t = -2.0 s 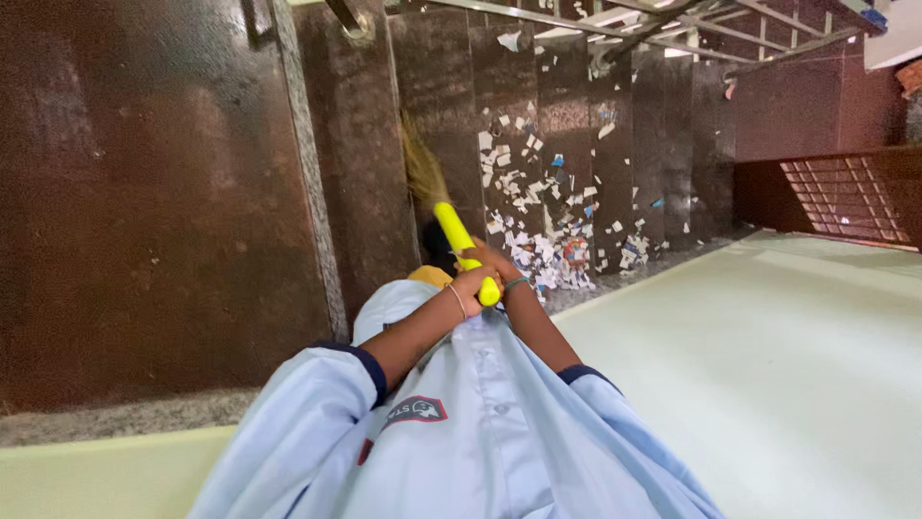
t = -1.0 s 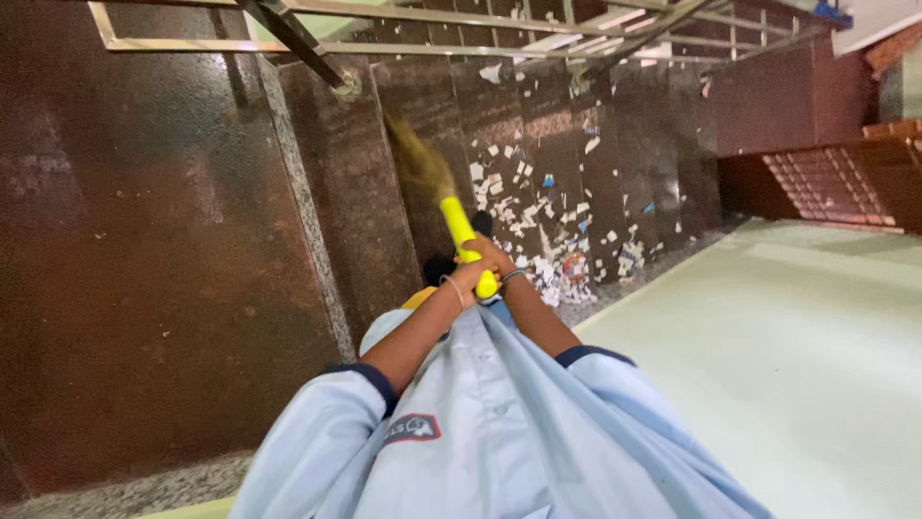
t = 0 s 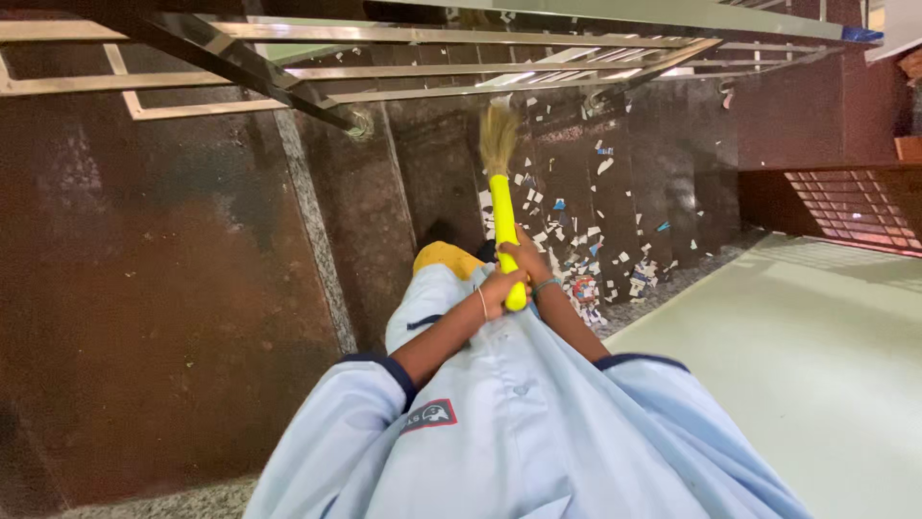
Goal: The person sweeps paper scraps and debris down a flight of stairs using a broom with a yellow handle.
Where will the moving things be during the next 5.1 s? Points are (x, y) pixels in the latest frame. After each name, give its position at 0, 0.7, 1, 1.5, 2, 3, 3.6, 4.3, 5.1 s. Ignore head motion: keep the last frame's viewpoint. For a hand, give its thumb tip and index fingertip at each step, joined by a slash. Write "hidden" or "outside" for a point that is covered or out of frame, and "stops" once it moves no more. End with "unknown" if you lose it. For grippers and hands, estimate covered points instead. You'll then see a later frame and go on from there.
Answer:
grass broom with yellow handle: (500, 190) (524, 209) (624, 225) (661, 280) (534, 361) (501, 361) (563, 366) (602, 362) (515, 144)
left hand: (528, 270)/(529, 271) (548, 274)/(547, 279) (587, 296)/(581, 290) (582, 289)/(574, 289) (488, 301)/(486, 295) (470, 328)/(466, 327) (485, 328)/(481, 325) (536, 411)/(534, 410) (531, 229)/(530, 227)
right hand: (496, 245)/(501, 224) (518, 241)/(519, 234) (591, 246)/(583, 250) (615, 266)/(609, 268) (515, 318)/(505, 310) (501, 335)/(494, 322) (525, 332)/(522, 333) (568, 375)/(562, 372) (511, 197)/(517, 184)

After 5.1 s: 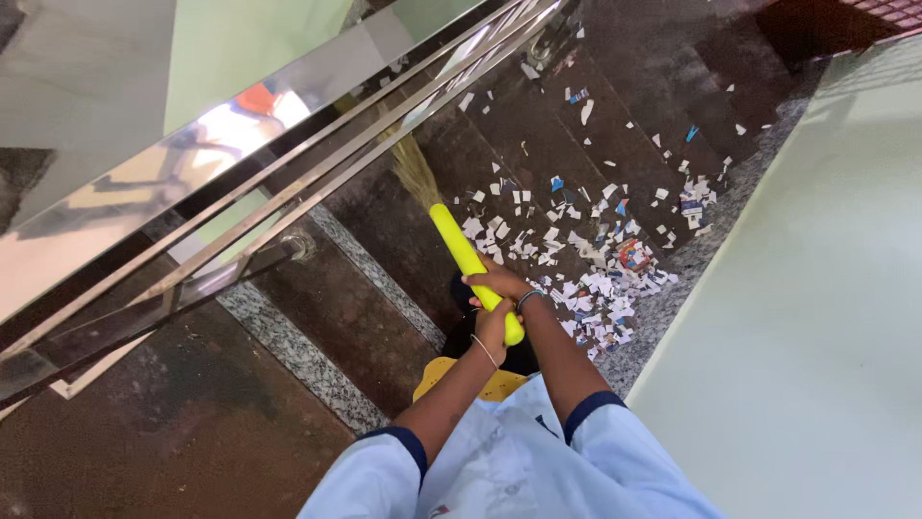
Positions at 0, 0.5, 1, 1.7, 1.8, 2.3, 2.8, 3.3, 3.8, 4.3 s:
grass broom with yellow handle: (441, 216) (565, 303) (523, 242) (541, 327) (568, 340) (573, 326) (608, 344) (501, 286) (475, 244) (521, 202)
pile of paper scraps: (591, 267) (600, 269) (606, 271) (606, 284) (607, 282) (610, 289) (618, 290) (642, 273) stops
left hand: (511, 302)/(510, 297) (568, 401)/(567, 397) (570, 386)/(568, 376) (605, 395)/(624, 400) (633, 428)/(641, 427) (633, 463)/(635, 460) (636, 445)/(622, 434) (576, 361)/(571, 354) (552, 355)/(547, 348) (587, 282)/(583, 276)
right hand: (465, 283)/(470, 254) (542, 351)/(549, 347) (530, 343)/(545, 305) (556, 380)/(566, 346) (577, 396)/(590, 363) (585, 413)/(598, 376) (605, 401)/(615, 376) (528, 341)/(535, 311) (505, 320)/(512, 286) (537, 255)/(546, 230)

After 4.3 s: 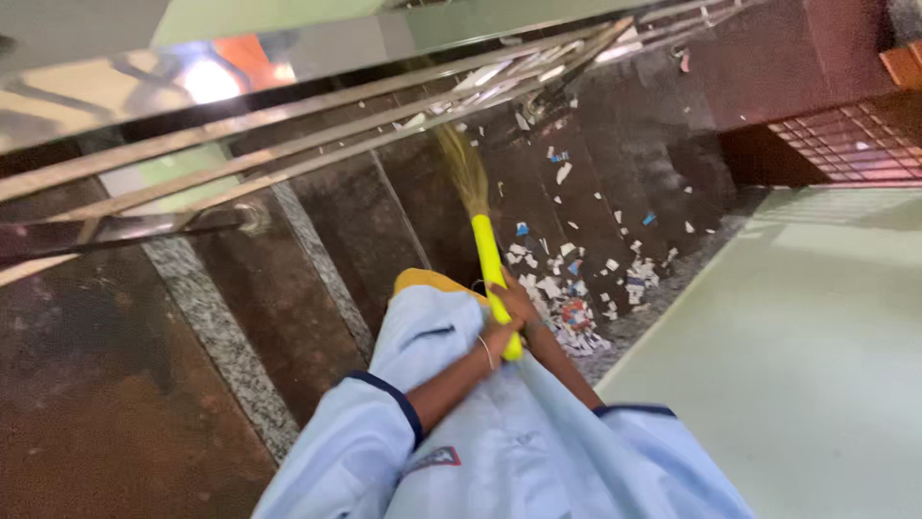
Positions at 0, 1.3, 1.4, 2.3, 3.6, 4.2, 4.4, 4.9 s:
grass broom with yellow handle: (483, 228) (726, 227) (724, 248) (523, 346) (597, 339) (583, 378) (606, 391) (570, 448)
pile of paper scraps: (568, 296) (568, 296) (568, 296) (568, 296) (613, 343) (616, 345) (638, 349) (636, 352)
left hand: (525, 316)/(522, 311) (653, 257)/(643, 268) (643, 259)/(632, 270) (467, 341)/(464, 335) (482, 334)/(479, 330) (521, 362)/(515, 359) (495, 380)/(490, 376) (534, 407)/(530, 402)
right hand: (485, 281)/(500, 260) (678, 233)/(662, 232) (671, 245)/(654, 243) (510, 332)/(501, 312) (542, 323)/(543, 324) (548, 350)/(550, 355) (548, 386)/(550, 388) (552, 420)/(554, 397)

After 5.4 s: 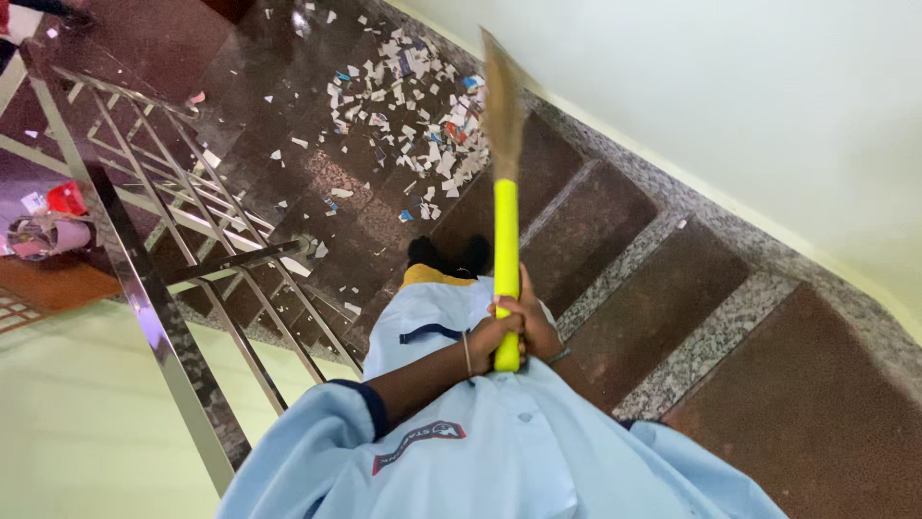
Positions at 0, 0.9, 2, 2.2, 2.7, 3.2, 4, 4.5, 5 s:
grass broom with yellow handle: (506, 195) (498, 157) (524, 268) (497, 289) (452, 296) (398, 288) (394, 281) (500, 260) (489, 189)
pile of paper scraps: (418, 115) (413, 81) (430, 149) (430, 149) (402, 172) (394, 151) (412, 124) stops
left hand: (522, 327)/(522, 330) (501, 289)/(503, 295) (496, 365)/(496, 365) (494, 359)/(491, 365) (447, 389)/(447, 391) (436, 339)/(435, 344) (417, 339)/(416, 345) (467, 336)/(465, 339) (552, 299)/(552, 300)
right hand: (498, 298)/(509, 260) (483, 257)/(502, 228) (489, 343)/(505, 316) (478, 338)/(479, 327) (430, 378)/(442, 342) (408, 339)/(408, 323) (385, 326)/(390, 313) (456, 312)/(484, 296) (516, 274)/(518, 243)

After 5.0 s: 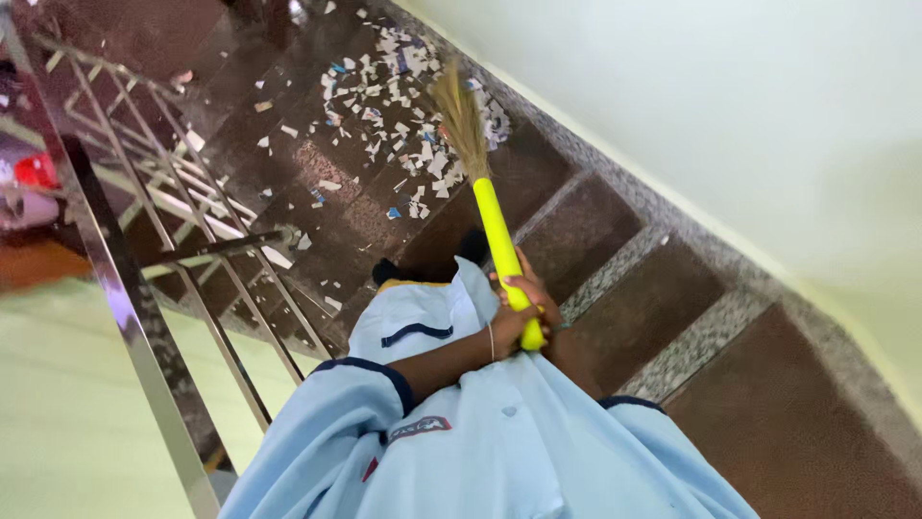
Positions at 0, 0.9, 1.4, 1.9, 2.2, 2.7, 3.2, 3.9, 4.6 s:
grass broom with yellow handle: (487, 195) (390, 130) (400, 162) (475, 269) (513, 277) (454, 240) (456, 296) (433, 339) (355, 404)
left hand: (541, 307)/(541, 309) outside/(365, 504) (712, 236)/(708, 196) (795, 169)/(778, 158) (548, 222)/(547, 222) (547, 190)/(573, 161) (487, 217)/(491, 207) (438, 246)/(439, 241) (403, 333)/(407, 328)
right hand: (509, 281)/(511, 250) (491, 179)/(471, 147) (509, 136)/(471, 124) (554, 187)/(506, 199) (537, 215)/(517, 225) (526, 193)/(493, 197) (491, 254)/(476, 258) (458, 288)/(435, 296) (407, 358)/(376, 357)

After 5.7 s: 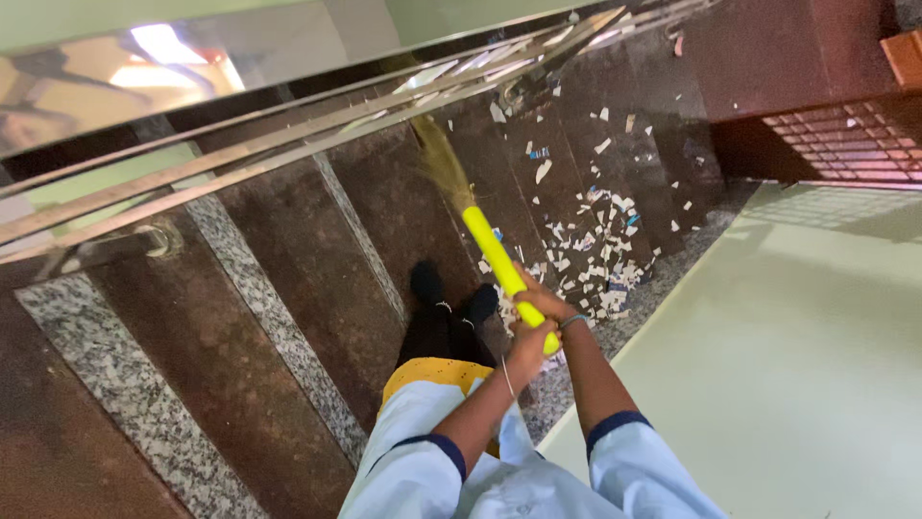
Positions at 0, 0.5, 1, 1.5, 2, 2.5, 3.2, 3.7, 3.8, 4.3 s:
grass broom with yellow handle: (475, 221) (536, 258) (549, 284) (563, 301) (601, 338) (521, 294) (506, 243) (576, 247) (606, 276) (698, 436)
pile of paper scraps: (579, 262) (579, 262) (579, 274) (590, 281) (595, 291) (604, 292) stops
left hand: (556, 319)/(553, 317) (553, 415)/(534, 397) (610, 392)/(606, 386) (638, 461)/(627, 450) (642, 463)/(637, 461) (590, 410)/(587, 406) (563, 387)/(550, 371) (544, 353)/(543, 350) (553, 383)/(552, 376) outside/(643, 516)
right hand: (513, 300)/(513, 263) (528, 373)/(547, 328) (565, 357)/(564, 324) (596, 419)/(599, 372) (600, 424)/(613, 389) (549, 387)/(555, 344) (527, 363)/(537, 312) (529, 307)/(545, 291) (549, 327)/(560, 320) (649, 430)/(631, 422)

